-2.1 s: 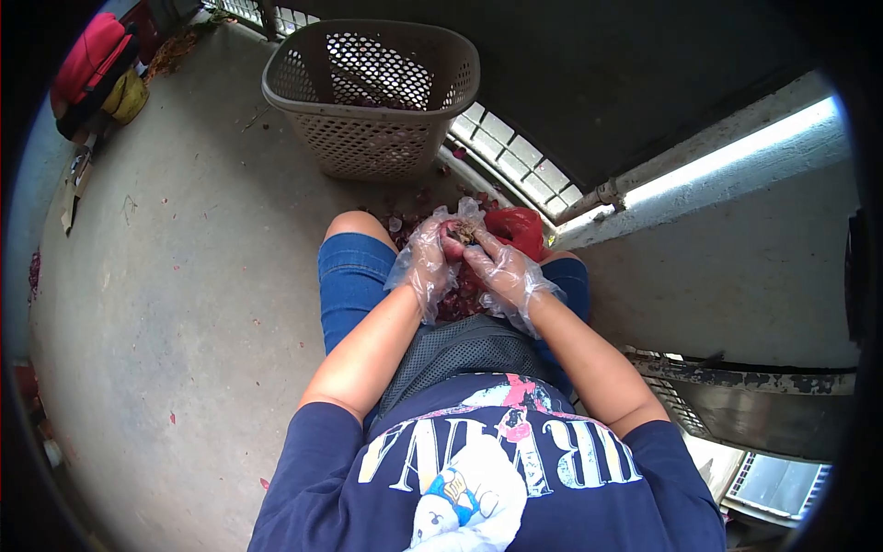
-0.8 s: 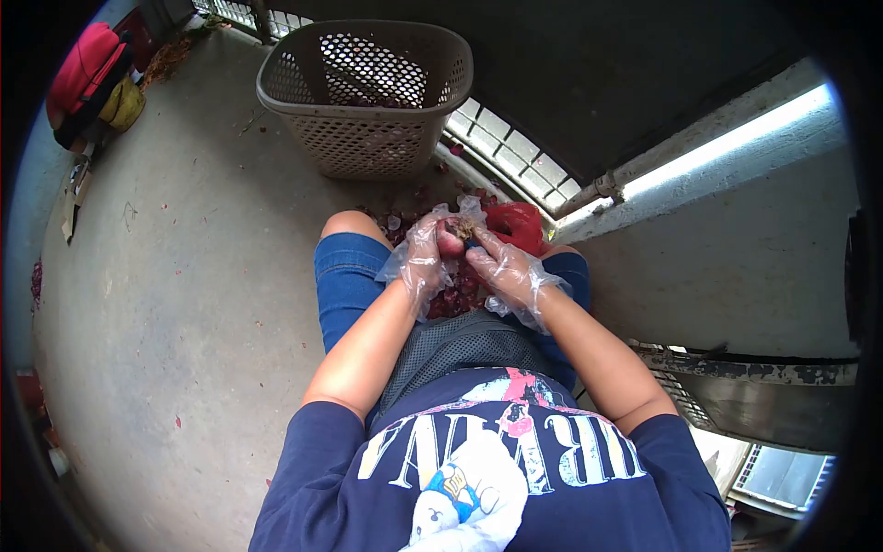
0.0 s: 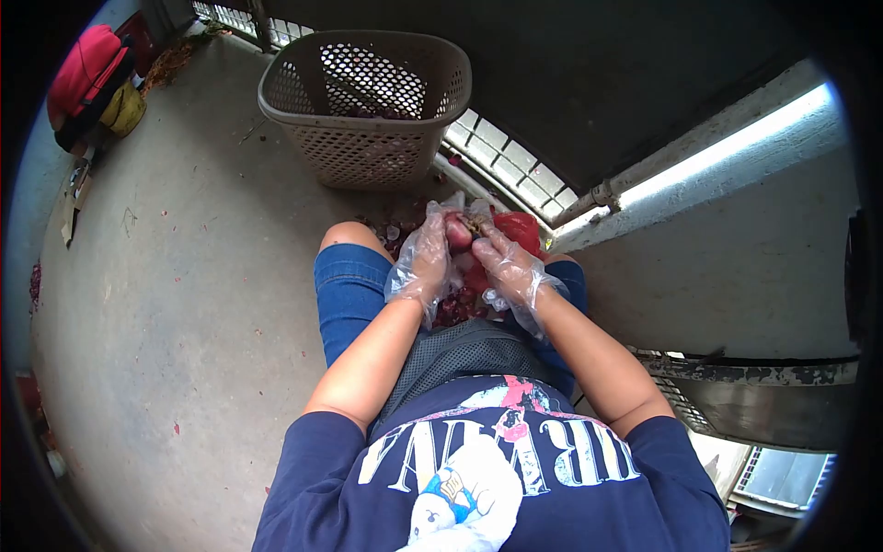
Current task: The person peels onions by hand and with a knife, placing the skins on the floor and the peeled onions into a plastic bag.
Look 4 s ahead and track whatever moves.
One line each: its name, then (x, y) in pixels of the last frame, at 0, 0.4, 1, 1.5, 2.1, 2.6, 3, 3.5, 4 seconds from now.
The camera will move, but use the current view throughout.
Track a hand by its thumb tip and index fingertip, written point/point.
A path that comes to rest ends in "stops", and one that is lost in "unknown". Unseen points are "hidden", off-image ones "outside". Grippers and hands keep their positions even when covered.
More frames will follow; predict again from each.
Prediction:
blue-handled utility knife: (479, 239) (472, 251) (477, 248) (481, 246) (484, 250) (490, 250) (495, 250) (486, 254) (478, 257)
left hand: (438, 214)/(459, 217) (440, 213)/(458, 223) (465, 224)/(464, 226) (476, 255)/(464, 226) (473, 249)/(467, 234) (448, 222)/(463, 218) (441, 213)/(464, 203) (431, 204)/(459, 211) (439, 212)/(457, 219)
right hand: (475, 244)/(479, 220) (472, 262)/(470, 227) (486, 234)/(490, 221) (485, 258)/(480, 228) (489, 259)/(488, 231) (505, 228)/(495, 224) (500, 265)/(493, 240) (490, 263)/(487, 224) (478, 270)/(479, 238)

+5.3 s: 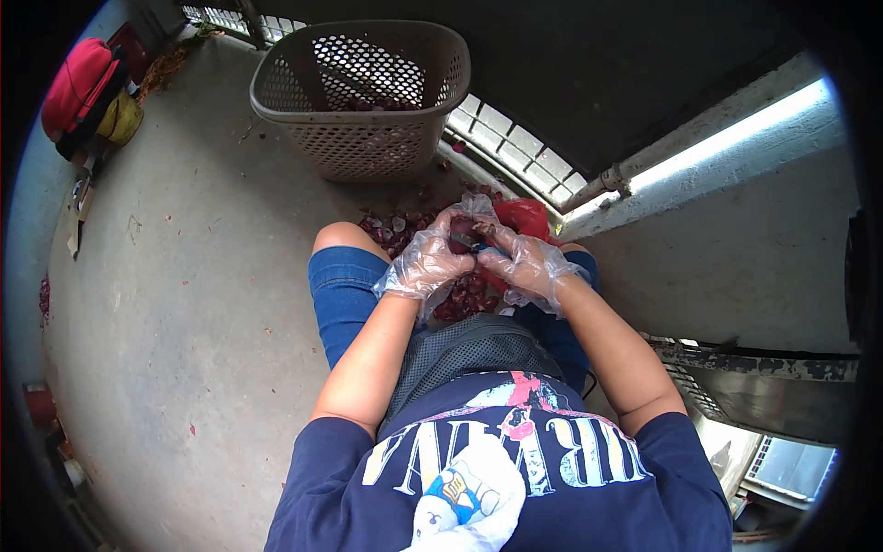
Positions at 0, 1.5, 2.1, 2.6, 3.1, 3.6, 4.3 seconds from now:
red onion: (462, 233) (465, 231) (459, 229) (477, 233) (496, 233) (505, 224) (509, 216)
blue-handled utility knife: (479, 247) (479, 240) (504, 242) (516, 254) (523, 262) (524, 250) (529, 231)
left hand: (473, 263)/(468, 211) (482, 249)/(463, 212) (476, 251)/(449, 213) (466, 212)/(473, 199) (479, 198)/(504, 212) (484, 203)/(504, 204) (497, 190)/(509, 193)
right hand: (482, 260)/(482, 224) (473, 254)/(472, 222) (492, 253)/(494, 231) (520, 270)/(517, 229) (530, 277)/(526, 222) (527, 264)/(516, 224) (528, 250)/(528, 205)

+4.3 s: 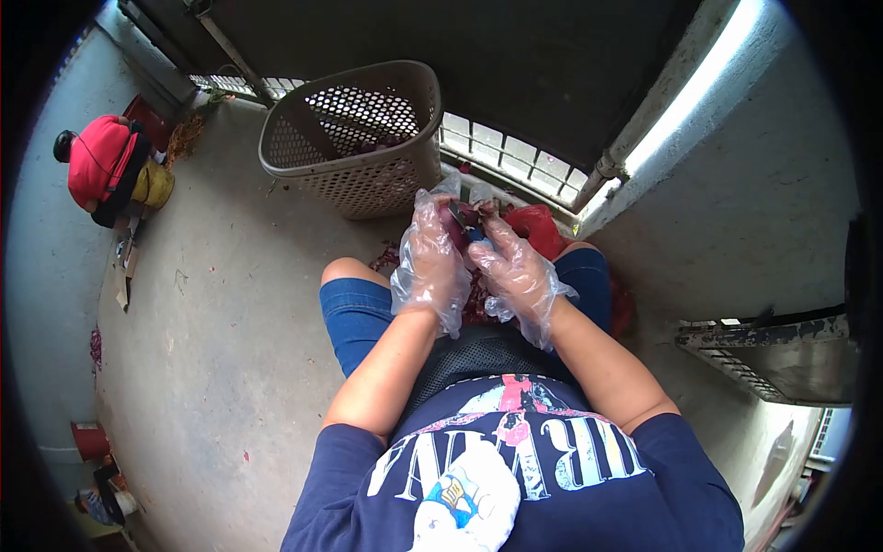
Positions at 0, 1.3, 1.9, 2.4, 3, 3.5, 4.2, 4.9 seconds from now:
red onion: (455, 224) (462, 257) (447, 241) (464, 238) (470, 239) (484, 234) (463, 228) (482, 221)
blue-handled utility knife: (475, 233) (495, 240) (530, 226) (522, 224) (513, 229) (508, 217) stops
left hand: (434, 203)/(456, 203) (451, 224)/(461, 231) (425, 217)/(443, 217) (459, 232)/(459, 211) (483, 246)/(482, 227) (492, 234)/(493, 221) (447, 206)/(450, 202) (453, 219)/(465, 211)
right hand: (470, 250)/(476, 210) (480, 269)/(488, 270) (508, 234)/(509, 231) (493, 235)/(495, 235) (494, 238)/(496, 225) (491, 231)/(489, 221) (484, 231)/(489, 224) (479, 242)/(502, 194)

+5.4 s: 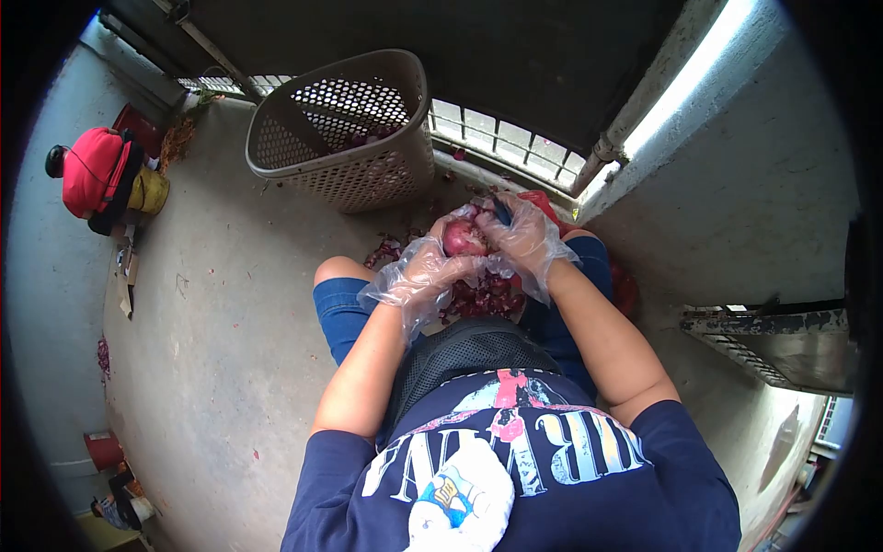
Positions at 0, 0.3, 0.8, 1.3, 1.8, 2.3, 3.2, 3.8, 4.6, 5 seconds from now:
red onion: (464, 239) (442, 231) (458, 235) (458, 233) (452, 224) (454, 233) (460, 248) (459, 245) (468, 253) (469, 252)
blue-handled utility knife: (502, 213) (518, 218) (497, 259) (488, 249) (477, 224) (496, 254) (505, 274) (502, 270) (508, 272) (496, 263)
left hand: (482, 265)/(469, 217) (458, 257)/(448, 212) (474, 267)/(467, 215) (482, 262)/(464, 213) (484, 238)/(441, 199) (479, 263)/(462, 212) (471, 283)/(479, 231) (469, 277)/(474, 226) (478, 291)/(486, 236) (481, 280)/(481, 232)
right hand: (478, 217)/(490, 200) (511, 234)/(521, 208) (494, 270)/(485, 224) (484, 265)/(480, 224) (483, 227)/(469, 210) (501, 266)/(488, 227) (507, 293)/(487, 233) (507, 286)/(489, 234) (505, 285)/(490, 240) (494, 274)/(487, 238)

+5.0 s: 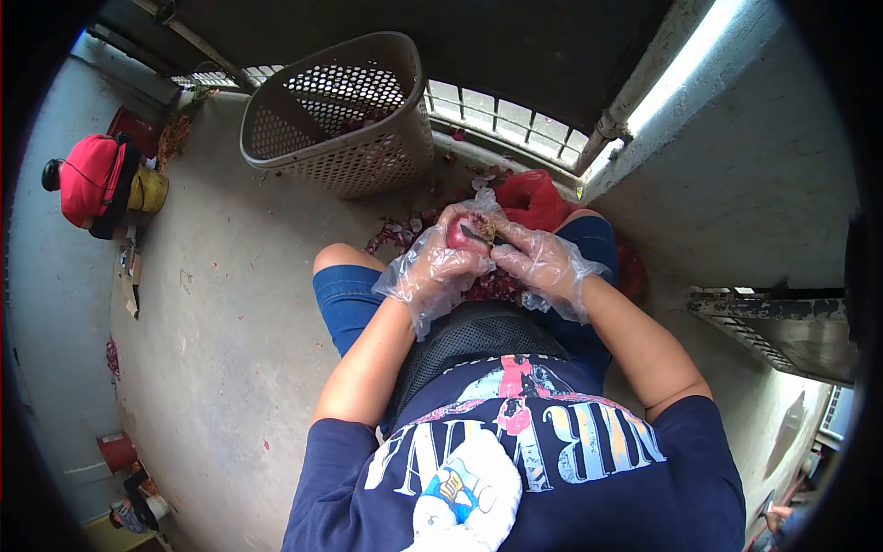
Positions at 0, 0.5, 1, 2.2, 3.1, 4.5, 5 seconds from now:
red onion: (468, 235) (466, 228) (468, 232) (451, 223) (437, 209) (432, 213) (425, 216)
blue-handled utility knife: (497, 246) (489, 229) (489, 233) (505, 239) (497, 219) (462, 220) (469, 226)
left hand: (481, 264)/(480, 214) (483, 246)/(469, 216) (474, 252)/(482, 219) (443, 238)/(447, 203) (412, 209)/(439, 192) (457, 233)/(425, 187) (460, 229)/(413, 191)
right hand: (495, 258)/(486, 220) (492, 241)/(481, 216) (495, 249)/(488, 214) (497, 217)/(495, 243) (503, 192)/(516, 243) (463, 236)/(451, 200) (493, 212)/(482, 191)

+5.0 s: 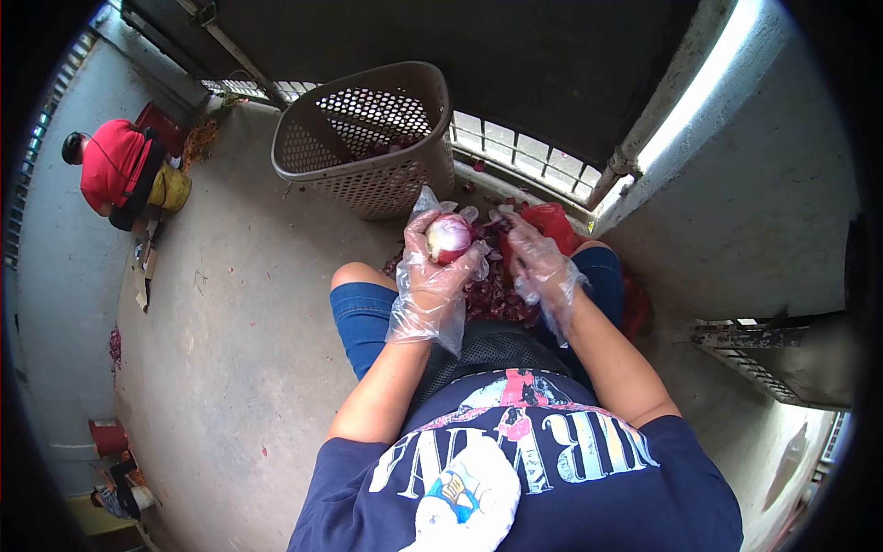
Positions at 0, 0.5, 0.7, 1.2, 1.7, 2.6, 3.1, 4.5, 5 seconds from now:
red onion: (448, 237) (458, 238) (461, 239) (464, 247) (469, 248) (450, 236) (462, 233) (476, 243) (479, 241)
blue-handled utility knife: (488, 248) (495, 253) (493, 250) (496, 252) (499, 253) (508, 243) (512, 238) (505, 242) (506, 251)
left hand: (479, 250)/(439, 214) (476, 262)/(452, 212) (478, 262)/(458, 216) (480, 272)/(460, 217) (480, 276)/(469, 222) (437, 233)/(442, 213) (446, 225)/(462, 211) (451, 231)/(480, 228) (454, 229)/(483, 225)
right hand: (509, 238)/(500, 219) (492, 269)/(486, 217) (491, 268)/(483, 222) (513, 234)/(508, 214) (501, 270)/(492, 224) (525, 226)/(515, 205) (487, 250)/(498, 234) (506, 257)/(502, 225) (507, 268)/(503, 224)

